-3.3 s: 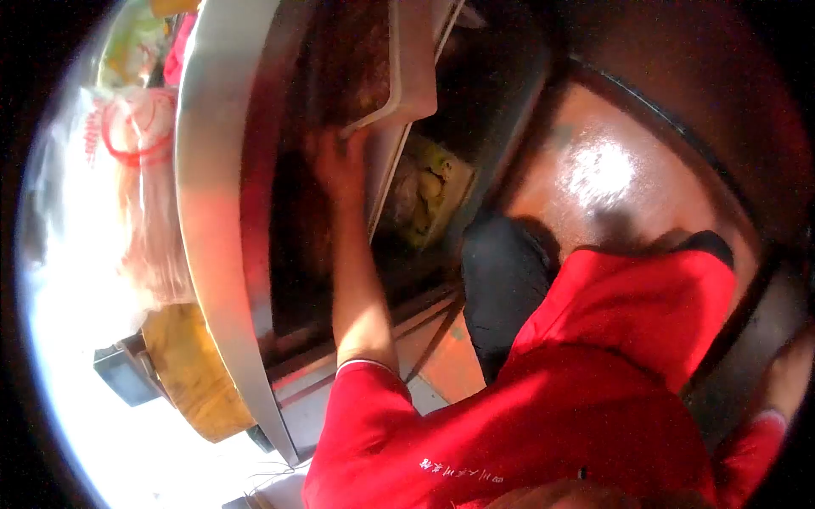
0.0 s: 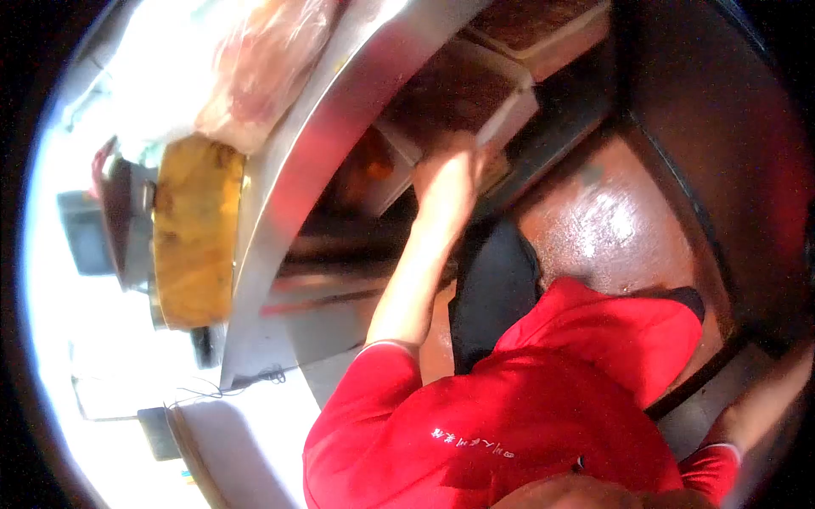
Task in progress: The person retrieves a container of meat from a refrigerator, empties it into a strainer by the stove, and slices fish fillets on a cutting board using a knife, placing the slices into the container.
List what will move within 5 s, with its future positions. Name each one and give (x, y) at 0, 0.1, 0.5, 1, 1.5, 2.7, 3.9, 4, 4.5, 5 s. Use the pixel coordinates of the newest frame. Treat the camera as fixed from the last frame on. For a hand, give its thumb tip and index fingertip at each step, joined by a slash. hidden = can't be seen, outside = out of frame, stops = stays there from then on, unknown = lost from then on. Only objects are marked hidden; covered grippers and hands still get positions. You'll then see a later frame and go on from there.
white plastic tub for pale meat slices: hidden (460, 107) (476, 125) (474, 143) (495, 172) (710, 78) hidden hidden hidden hidden

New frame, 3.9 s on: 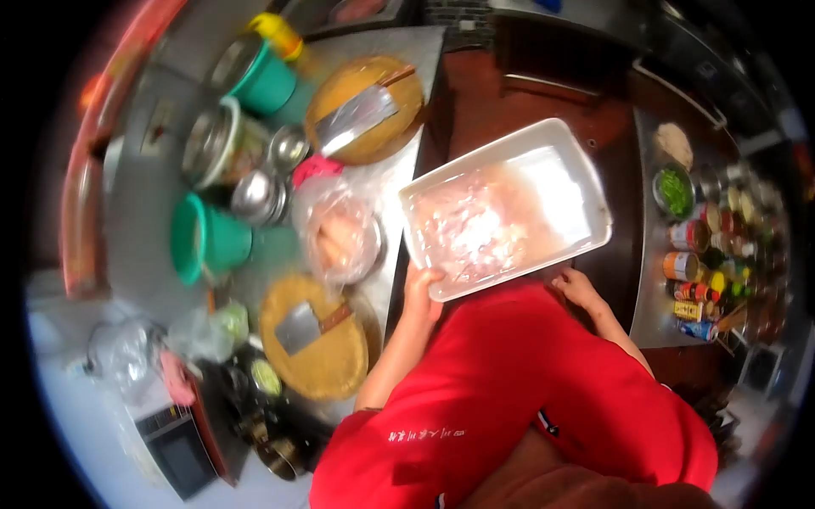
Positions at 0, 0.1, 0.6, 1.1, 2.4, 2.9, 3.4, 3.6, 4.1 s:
white plastic tub for pale meat slices: (504, 210) (512, 198) (537, 154) (542, 158) (595, 19) (638, 9) (664, 14) (674, 19) (710, 37)
left hand: (437, 274)/(434, 244) (445, 259)/(438, 235) (464, 198)/(463, 183) (465, 181)/(465, 165) (536, 13)/(539, 11) outside outside outside/(643, 0) (683, 20)/(680, 23)
right hand: (554, 283)/(558, 276) (556, 278)/(559, 270) (574, 254)/(576, 247) (551, 266)/(553, 262) (647, 48)/(642, 49) (675, 38)/(675, 41) (695, 45)/(694, 48) (703, 48)/(701, 51) (735, 59)/(732, 61)

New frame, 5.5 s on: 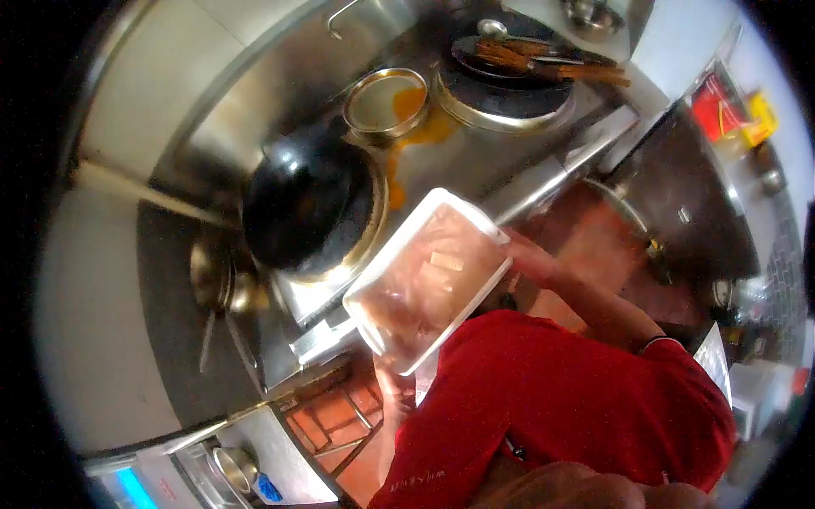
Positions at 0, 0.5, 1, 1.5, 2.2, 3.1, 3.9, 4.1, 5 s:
white plastic tub for pale meat slices: (429, 280) (440, 254) (449, 253) (448, 251) (447, 251) (447, 245) (452, 245) stops
left hand: (393, 351)/(386, 330) (410, 326)/(415, 318) (426, 316)/(435, 310) (428, 316)/(437, 308) (438, 311)/(436, 302) (445, 311)/(434, 305) (450, 290)/(429, 285) (452, 283)/(426, 280) (454, 282)/(425, 285)
right hand: (495, 248)/(480, 229) (493, 226)/(483, 226) (541, 113)/(537, 101) (543, 75)/(538, 58) (565, 50)/(557, 40) (587, 67)/(587, 61) (487, 83)/(478, 75) (455, 108)/(445, 100) (431, 133)/(420, 127)

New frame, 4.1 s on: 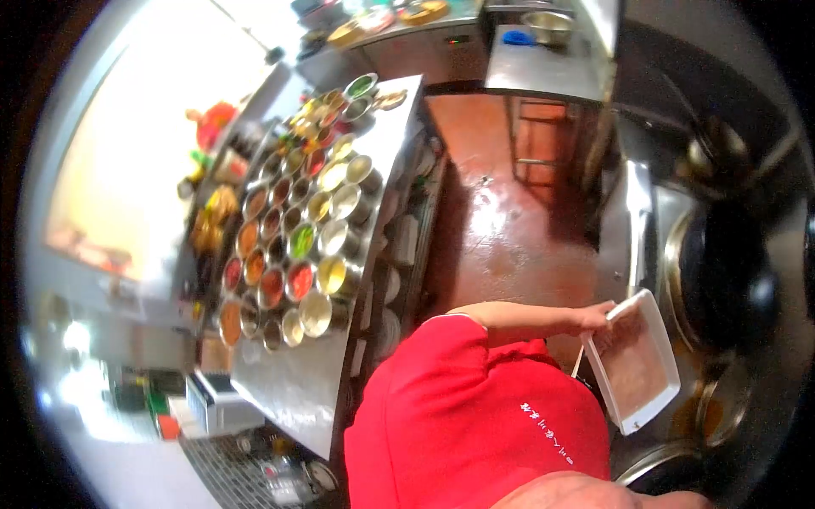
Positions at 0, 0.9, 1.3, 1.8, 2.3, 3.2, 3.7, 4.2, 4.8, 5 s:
white plastic tub for pale meat slices: (632, 360) (632, 363) (652, 403) (642, 366) (642, 364) (651, 363) (686, 376) (704, 399) (707, 405) (721, 409)
mesh strainer with wooden handle: hidden hidden hidden hidden (758, 435) (667, 423) (665, 410) stops
left hand: (606, 333)/(621, 316) (608, 337)/(621, 312) (602, 331)/(610, 318) (618, 333)/(628, 324) (619, 328)/(624, 319) (627, 322)/(639, 311) (687, 335)/(705, 316) (709, 359)/(731, 363) (719, 364)/(726, 376) (731, 364)/(737, 374)
right hand: (687, 446)/(696, 444) (692, 414)/(701, 410) outside outside (658, 479)/(663, 480) (565, 465)/(567, 467) (574, 451)/(580, 445) (579, 453)/(581, 448) (578, 454)/(579, 450) (585, 459)/(586, 456)

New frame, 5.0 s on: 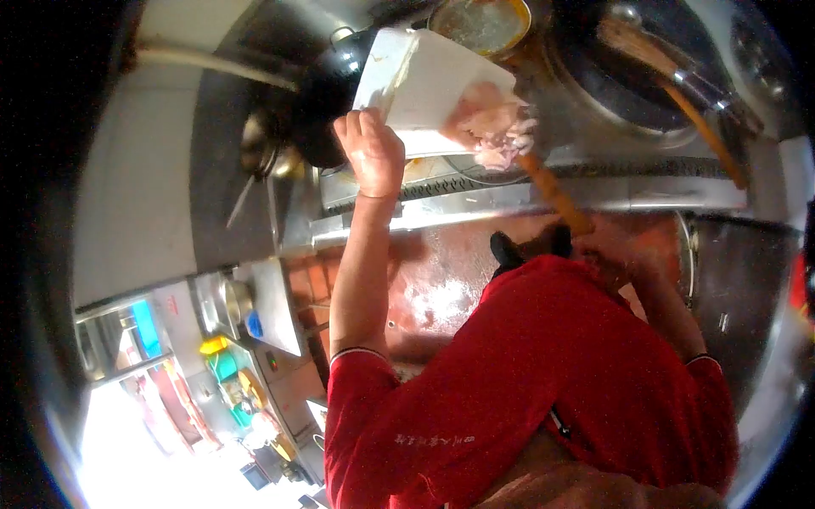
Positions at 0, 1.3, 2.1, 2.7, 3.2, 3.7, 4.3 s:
white plastic tub for pale meat slices: (436, 95) (397, 102) (382, 211) (374, 226) (386, 208) (389, 215) (398, 222)
mesh strainer with wooden handle: (493, 137) (537, 141) (400, 25) (362, 8) (383, 11) (396, 17) (417, 23)
left hand: (377, 128)/(377, 115) (350, 176)/(341, 184) (369, 297)/(359, 294) (365, 309)/(353, 302) (366, 291)/(353, 287) (369, 296)/(356, 288) (373, 302)/(364, 298)
right hand: (573, 245)/(574, 236) (600, 266)/(600, 253) (537, 98)/(546, 104) (507, 54)/(513, 54) (515, 62)/(520, 65) (506, 67)/(513, 70) (499, 77)/(505, 80)

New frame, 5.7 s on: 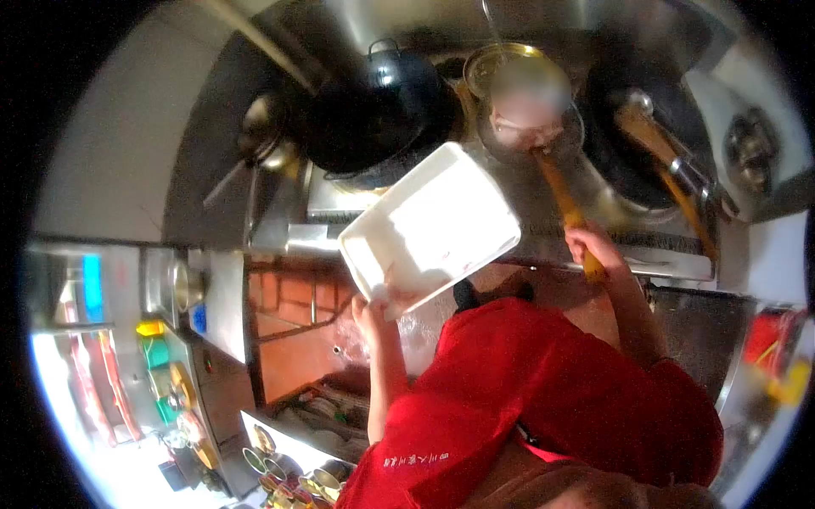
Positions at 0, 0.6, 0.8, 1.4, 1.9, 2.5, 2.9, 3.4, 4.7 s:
white plastic tub for pale meat slices: (429, 230) (470, 207) (489, 217) (507, 196) (520, 64) (531, 66) (517, 88) (504, 123) (463, 199)
mesh strainer with wooden handle: (530, 122) (581, 203) (553, 190) stops
left hand: (381, 300)/(373, 289) (413, 274)/(403, 267) (420, 261)/(409, 255) (434, 241)/(432, 238) (380, 299)/(382, 301) (374, 299)/(374, 300) (378, 298)/(377, 296) (402, 299)/(399, 296) (399, 252)/(402, 252)
right hand: (569, 231)/(571, 238) (595, 310)/(595, 308) (608, 272)/(612, 262) (591, 194)/(588, 186) (571, 81)/(572, 80) (590, 86)/(594, 88) (572, 125)/(571, 123) (543, 171)/(537, 169) (533, 175)/(545, 170)

